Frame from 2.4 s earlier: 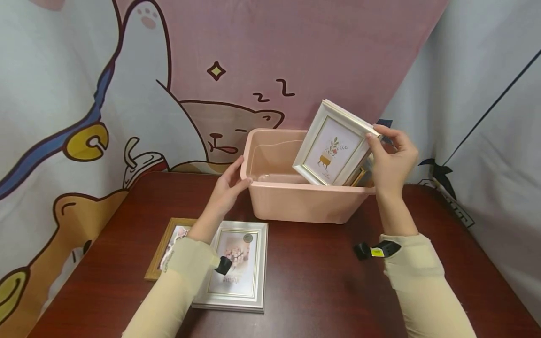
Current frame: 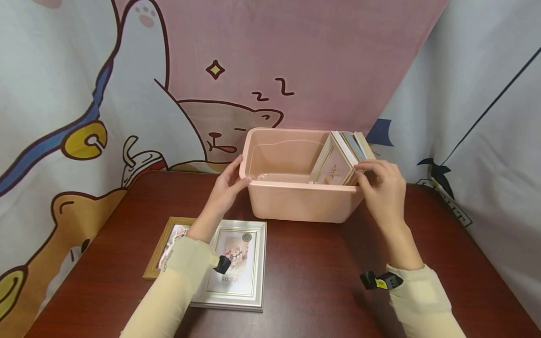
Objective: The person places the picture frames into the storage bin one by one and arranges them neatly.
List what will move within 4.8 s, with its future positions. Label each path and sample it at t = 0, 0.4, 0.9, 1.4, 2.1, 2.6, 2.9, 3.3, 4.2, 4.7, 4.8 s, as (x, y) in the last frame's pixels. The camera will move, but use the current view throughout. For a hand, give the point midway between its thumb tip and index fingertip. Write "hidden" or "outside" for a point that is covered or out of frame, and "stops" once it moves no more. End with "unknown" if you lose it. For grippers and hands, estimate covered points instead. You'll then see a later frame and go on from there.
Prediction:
right hand: (364, 169) (364, 171) (364, 176) (354, 182) (331, 189) (307, 201) (294, 209) (282, 217) (266, 226) (268, 238) (270, 238)

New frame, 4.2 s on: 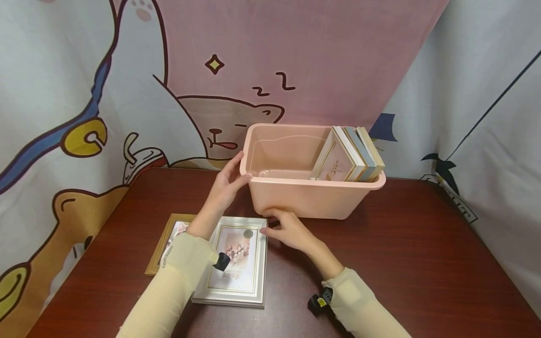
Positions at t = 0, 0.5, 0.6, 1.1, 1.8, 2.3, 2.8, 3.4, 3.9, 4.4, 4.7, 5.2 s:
white picture frame with flower bouquet print: (233, 259) (235, 266) (235, 266) (237, 267) (250, 265) (270, 257) (298, 234) (320, 176) (330, 118) (333, 121) (329, 132) (321, 153)
right hand: (267, 223) (270, 235) (271, 235) (276, 233) (281, 220) (302, 210) (335, 186) (380, 128) (393, 97) (389, 103) (375, 112) (353, 130)

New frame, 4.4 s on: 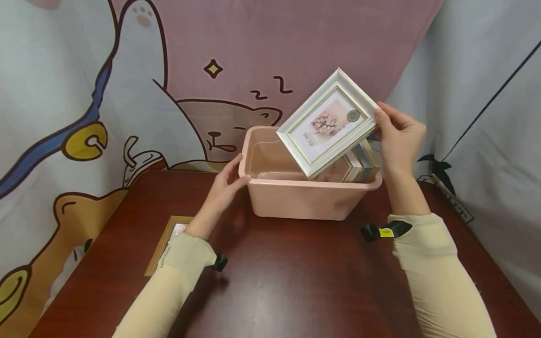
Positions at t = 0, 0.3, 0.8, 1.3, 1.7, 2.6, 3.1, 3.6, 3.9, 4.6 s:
white picture frame with flower bouquet print: (329, 123) (325, 134) (318, 155) (322, 160) stops
right hand: (383, 105) (370, 114) (349, 132) (345, 148) (345, 158) (346, 163) (382, 160) (384, 167) (383, 170) (382, 172)

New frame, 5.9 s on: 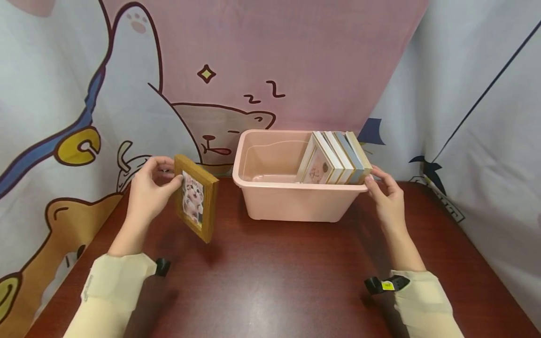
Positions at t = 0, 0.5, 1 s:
wooden picture frame with kitten photo: (195, 198) (228, 142) (281, 130)
left hand: (183, 170) (214, 114) (267, 108)

